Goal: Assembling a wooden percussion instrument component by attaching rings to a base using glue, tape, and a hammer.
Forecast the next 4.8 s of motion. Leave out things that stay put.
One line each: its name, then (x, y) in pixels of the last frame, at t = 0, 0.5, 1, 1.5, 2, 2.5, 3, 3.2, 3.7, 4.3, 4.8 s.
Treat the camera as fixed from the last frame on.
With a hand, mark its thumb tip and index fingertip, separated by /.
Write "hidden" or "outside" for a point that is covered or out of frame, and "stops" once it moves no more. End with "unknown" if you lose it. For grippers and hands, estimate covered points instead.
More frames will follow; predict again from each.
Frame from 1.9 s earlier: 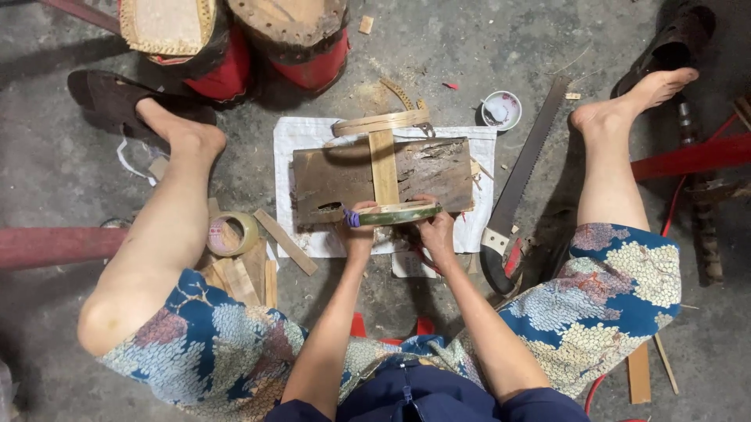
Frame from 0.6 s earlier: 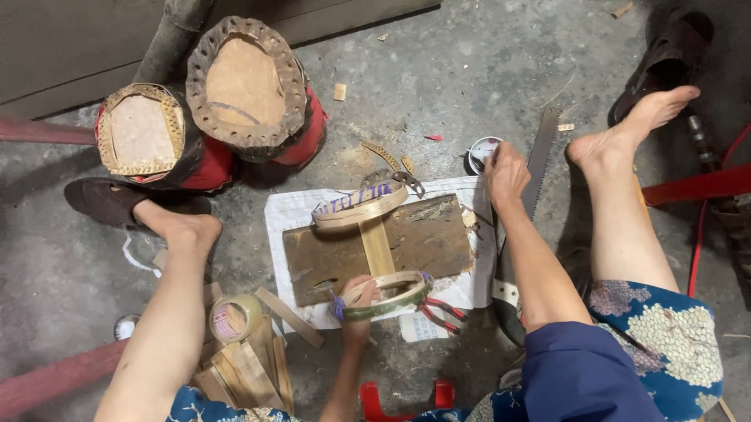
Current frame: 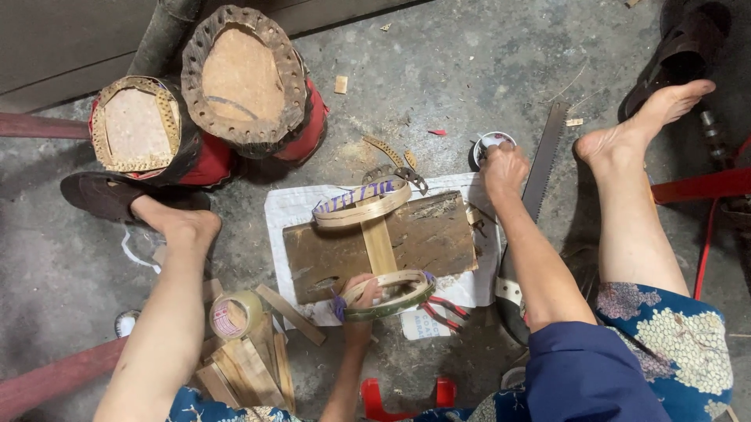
left hand: (373, 283)/(374, 279) (343, 260)/(345, 262) (352, 255)/(357, 258) (367, 266)/(375, 272) (373, 286)/(381, 289) (371, 291)/(366, 287) (370, 302)/(362, 290) (369, 306)/(361, 293) (368, 296)/(365, 293) (370, 304)/(363, 293) (375, 303)/(358, 288)
right hand: (492, 166)/(491, 159) (492, 153)/(490, 157) (496, 159)/(499, 158) (500, 231)/(505, 223) (418, 301)/(421, 296) (393, 288)/(394, 289) (392, 288)/(397, 290) (394, 287)/(397, 290) (393, 293)/(394, 298) (394, 291)/(396, 298) (389, 296)/(393, 305)

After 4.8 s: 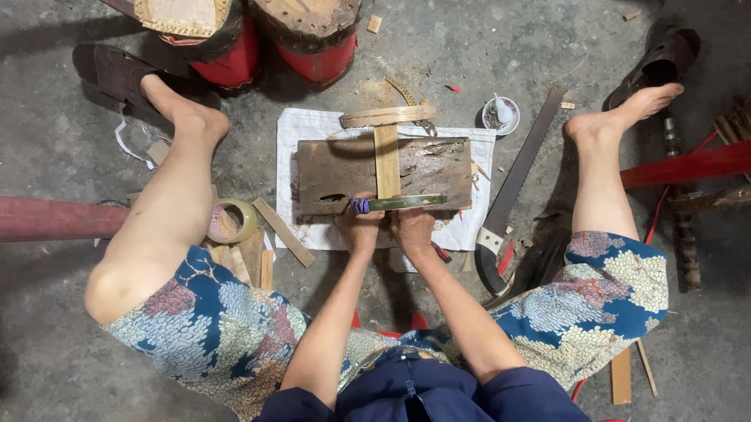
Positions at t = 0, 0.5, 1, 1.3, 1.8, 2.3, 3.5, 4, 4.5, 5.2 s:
claw hammer with dark handle: hidden hidden hidden hidden hidden hidden (562, 266) (614, 273) (681, 349) (533, 226)
left hand: (385, 211)/(372, 196) (382, 219)/(379, 222) (384, 212)/(385, 212) (390, 211)/(392, 210) (392, 211)/(394, 221) (387, 213)/(391, 221) (390, 212)/(389, 217) (388, 212)/(392, 223) stops
right hand: (396, 210)/(400, 218) (399, 213)/(402, 218) (401, 211)/(402, 218) (401, 212)/(402, 215) (403, 215)/(403, 217) (404, 217)/(398, 211) (544, 270)/(554, 268) (594, 277)/(608, 283) (671, 364)/(690, 337) (533, 217)/(546, 215)

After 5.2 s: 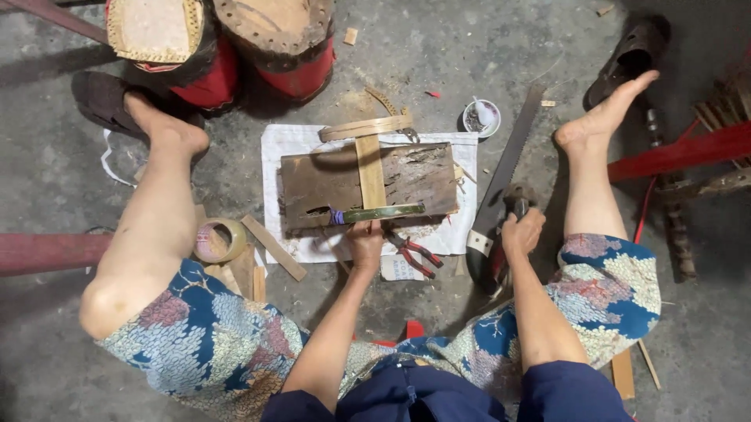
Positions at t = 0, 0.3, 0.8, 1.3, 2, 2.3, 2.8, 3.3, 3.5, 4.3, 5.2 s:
red-handled pliers: (414, 252) (414, 252) (401, 250) (407, 253) (385, 240) (386, 237) (389, 235) (385, 234) (386, 233) stops
left hand: (372, 222)/(375, 231) (376, 220)/(379, 232) (376, 219)/(381, 230) (376, 219)/(380, 220) (371, 220)/(376, 224) (371, 222)/(375, 221) (373, 219)/(378, 220) (372, 217)/(377, 224) (372, 215)/(377, 229) (373, 212)/(375, 230) (357, 210)/(358, 212)
right hand: (514, 216)/(527, 213) (513, 223)/(529, 218) (405, 274)/(415, 246) (412, 277)/(414, 258) (386, 251)/(398, 229) (386, 246)/(400, 228) (390, 240)/(401, 226) (385, 241)/(394, 220) (385, 239)/(398, 219) (387, 241)/(402, 227) (392, 253)/(405, 231)

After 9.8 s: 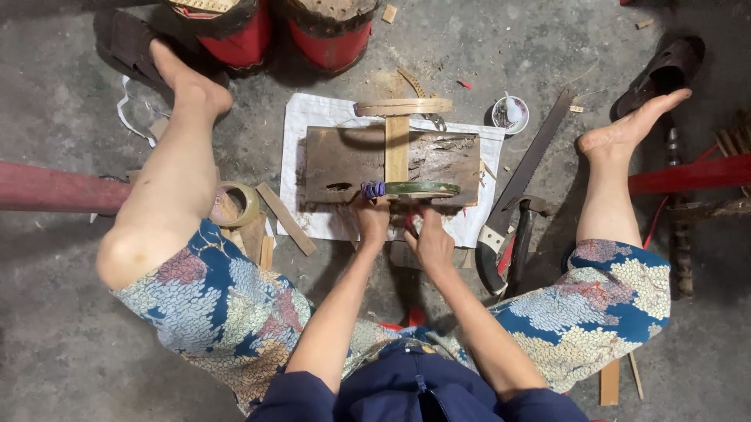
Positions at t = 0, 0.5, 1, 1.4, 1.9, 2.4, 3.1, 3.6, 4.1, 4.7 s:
wooden frame of two bamboo rings joined by a slat: (398, 149) (398, 149) (398, 149) (398, 154) (398, 152) (398, 160) (422, 157) (441, 161) stops
red-handled pliers: (413, 220) (413, 222) (424, 227) (416, 244) (433, 246) stops
left hand: (381, 196)/(380, 191) (380, 191)/(380, 188) (378, 193)/(376, 193) (382, 195)/(379, 193) (382, 198)/(380, 186) (383, 196)/(381, 186) (397, 186)/(392, 183) (401, 185)/(400, 185) (395, 187)/(391, 186) (399, 184)/(393, 180)
right hand: (405, 232)/(423, 217) (403, 239)/(421, 220) (411, 251)/(429, 241) (419, 268)/(429, 251) (481, 199)/(477, 203) (400, 128)/(404, 125) (444, 114)/(449, 114) (471, 133)/(476, 134) (471, 146)/(477, 144) (485, 141)/(478, 150)

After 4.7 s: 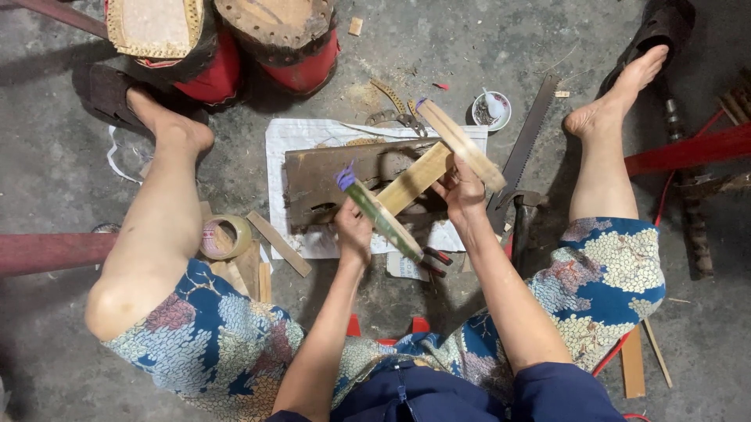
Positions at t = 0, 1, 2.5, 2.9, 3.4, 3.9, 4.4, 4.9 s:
wooden frame of two bamboo rings joined by a slat: (415, 179) (398, 186) (374, 178) (373, 177) (377, 182) (376, 182) (375, 178) (377, 176)
left hand: (379, 202)/(373, 198) (359, 206)/(349, 206) (330, 179)/(335, 173) (333, 179)/(339, 172) (338, 183)/(343, 175) (334, 184)/(340, 176) (330, 181)/(338, 176) (326, 181)/(342, 174)
right hand: (459, 149)/(454, 158) (453, 173)/(454, 158) (432, 158)/(425, 163) stops

